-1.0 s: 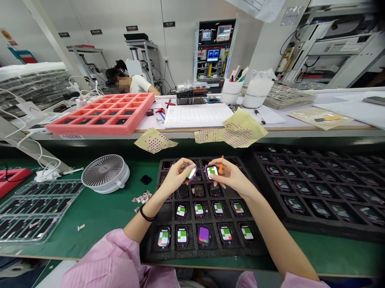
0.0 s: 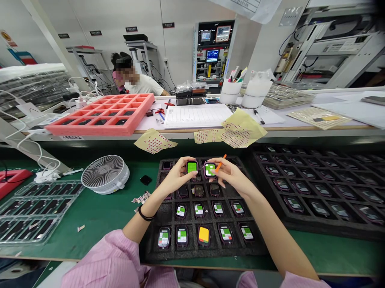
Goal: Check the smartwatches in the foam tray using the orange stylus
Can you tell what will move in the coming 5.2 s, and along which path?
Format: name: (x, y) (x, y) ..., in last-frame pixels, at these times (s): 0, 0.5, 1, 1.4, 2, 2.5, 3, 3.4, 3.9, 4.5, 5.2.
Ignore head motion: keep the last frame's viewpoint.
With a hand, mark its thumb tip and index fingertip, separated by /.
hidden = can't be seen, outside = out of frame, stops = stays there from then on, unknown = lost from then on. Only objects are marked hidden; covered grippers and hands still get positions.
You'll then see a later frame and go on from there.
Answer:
orange stylus: (221, 165) (222, 164) (222, 163) (221, 163) (213, 169) (214, 172) (213, 175) (235, 164) (251, 182) (252, 183) (251, 187)
purple smartwatch: (192, 167) (192, 167) (190, 166) (191, 166) (197, 176) (201, 183) (202, 184) (202, 180) stops
purple smartwatch: (210, 170) (217, 171) (213, 167) (212, 168) (203, 174) (209, 181) (208, 183) (207, 180) stops
left hand: (198, 173)/(195, 162) (200, 176)/(196, 163) (198, 175)/(194, 160) (198, 176)/(194, 158) (198, 181)/(204, 169) (205, 189)/(210, 173) (206, 191)/(212, 175) (207, 191)/(207, 172) stops
right hand: (210, 171)/(208, 163) (212, 166)/(213, 164) (212, 174)/(210, 161) (211, 171)/(209, 161) (203, 177)/(199, 165) (208, 186)/(201, 170) (205, 192)/(198, 173) (224, 168)/(216, 157) (251, 179)/(227, 186) (248, 178)/(227, 185) (242, 180)/(222, 189)

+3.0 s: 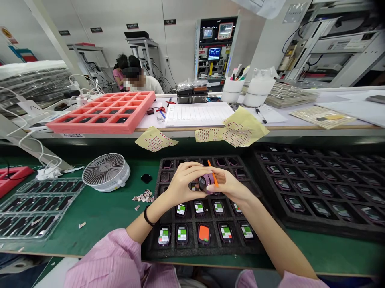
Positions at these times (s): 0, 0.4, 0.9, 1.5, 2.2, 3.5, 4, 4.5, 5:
orange stylus: (214, 174) (236, 163) (253, 182) (253, 182) (253, 186) (217, 180) (220, 180) (293, 202) (291, 211)
purple smartwatch: (203, 183) (203, 179) (202, 178) (203, 178) (204, 178) (198, 175) (209, 183) (232, 184) (231, 186)
purple smartwatch: (209, 182) (208, 179) (207, 178) (207, 178) (208, 178) (201, 171) (210, 177) (248, 187) (248, 187)
left hand: (207, 190)/(213, 174) (207, 190)/(208, 171) (205, 188)/(207, 170) (206, 187)/(208, 170) (206, 187)/(209, 170) (197, 165)/(206, 173) (209, 175)/(215, 182) (237, 195)/(229, 184) (244, 185)/(240, 177)
right hand: (206, 191)/(199, 172) (225, 167)/(217, 156) (252, 178)/(228, 185) (249, 177)/(228, 184) (244, 179)/(223, 188) (205, 181)/(200, 172) (212, 180)/(207, 168) (271, 201)/(276, 185) (282, 206)/(268, 191)

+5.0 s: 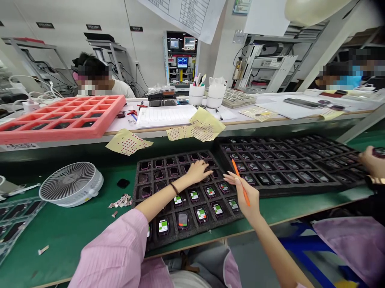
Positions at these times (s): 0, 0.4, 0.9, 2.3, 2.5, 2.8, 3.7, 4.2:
orange stylus: (241, 182) (208, 172) (197, 184) (190, 155) stops
purple smartwatch: (178, 199) (178, 199) (160, 204) (163, 163) stops
purple smartwatch: (194, 195) (194, 195) (194, 195) (176, 161) stops
left hand: (213, 172)/(210, 167) (166, 193)/(165, 195) (157, 212)/(164, 200) (166, 158)/(170, 156) (168, 160)/(170, 156) (172, 161)/(172, 156) (169, 159)/(170, 155) (167, 155)/(171, 158)
right hand: (235, 181)/(227, 172) (201, 176)/(199, 171) (190, 189)/(188, 190) (179, 156)/(176, 157) (178, 161)/(175, 158) (179, 161)/(176, 157) (180, 160)/(177, 157) (180, 163)/(176, 157)

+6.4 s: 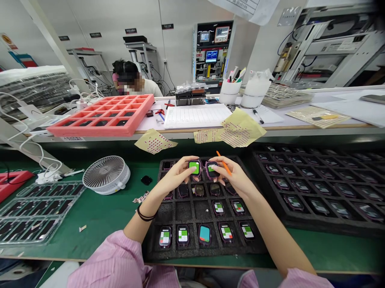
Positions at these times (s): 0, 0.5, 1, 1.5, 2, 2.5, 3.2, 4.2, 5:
orange stylus: (224, 164) (223, 164) (222, 165) (226, 164) (222, 163) (225, 163) (224, 162) (223, 162) (216, 168)
purple smartwatch: (194, 168) (193, 171) (192, 169) (193, 167) (191, 168) (191, 167) (190, 166) (189, 164) (199, 175)
purple smartwatch: (212, 169) (211, 172) (209, 169) (216, 171) (212, 169) (214, 169) (213, 168) (213, 168) (205, 172)
left hand: (197, 167)/(199, 159) (197, 161)/(199, 164) (196, 163)/(198, 162) (196, 163)/(198, 160) (198, 166)/(197, 161) (194, 162)/(197, 159) (194, 162)/(195, 158) (195, 166)/(193, 156) (201, 180)/(205, 167)
right hand: (211, 166)/(209, 162) (211, 165)/(208, 165) (210, 172)/(206, 163) (212, 163)/(212, 165) (208, 175)/(208, 164) (212, 167)/(210, 163) (211, 171)/(210, 162) (212, 174)/(210, 162) (204, 176)/(201, 163)

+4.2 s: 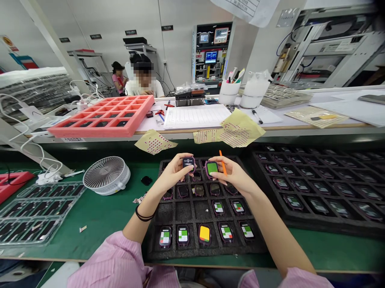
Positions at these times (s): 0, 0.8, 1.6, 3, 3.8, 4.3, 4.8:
orange stylus: (223, 162) (215, 168) (215, 174) (251, 178) (249, 182) (243, 171) (222, 168)
purple smartwatch: (188, 164) (199, 175) (202, 182) (201, 172) stops
purple smartwatch: (212, 168) (204, 172) (208, 180) (206, 170) stops
left hand: (194, 166)/(193, 156) (201, 180)/(205, 167) (205, 188)/(210, 172) (201, 180)/(204, 162) (203, 183)/(206, 164) (203, 181)/(205, 165) (209, 183)/(207, 163)
right hand: (211, 174)/(209, 162) (203, 176)/(200, 163) (207, 186)/(200, 171) (249, 169)/(225, 178) (247, 173)/(222, 180) (233, 165)/(225, 175) (207, 174)/(221, 173)

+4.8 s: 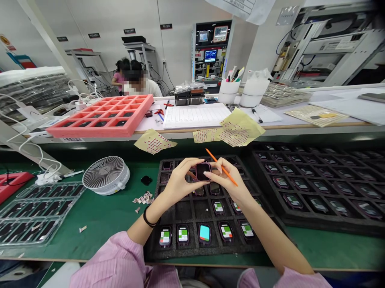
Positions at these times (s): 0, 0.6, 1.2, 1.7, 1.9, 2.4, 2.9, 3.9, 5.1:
orange stylus: (222, 167) (225, 165) (193, 192) (240, 190) (244, 199) (243, 199) (234, 166) (224, 163) (223, 164)
purple smartwatch: (200, 171) (198, 170) (162, 211) stops
purple smartwatch: (205, 170) (209, 169) (186, 204) hidden hidden hidden (185, 210) stops
purple smartwatch: (218, 206) (218, 206) (218, 206) (218, 206) (218, 206) (220, 199) (203, 168) (195, 165) (195, 165)
purple smartwatch: (236, 206) (236, 206) (236, 206) (236, 206) (236, 206) (237, 205) (220, 167) (210, 168) (210, 168)
left hand: (208, 183)/(207, 163) (206, 180)/(202, 161) (168, 217)/(167, 202) (202, 212)/(202, 204) (218, 216)/(216, 203) (220, 209)/(221, 194) (210, 180)/(206, 163) (200, 164)/(196, 160) (197, 163)/(196, 157)
right hand: (207, 173)/(221, 173) (212, 170)/(224, 173) (183, 201)/(193, 199) (229, 188)/(232, 195) (237, 198)/(236, 199) (234, 196)/(229, 199) (221, 171)/(217, 160) (212, 166)/(207, 161) (210, 170)/(207, 162)

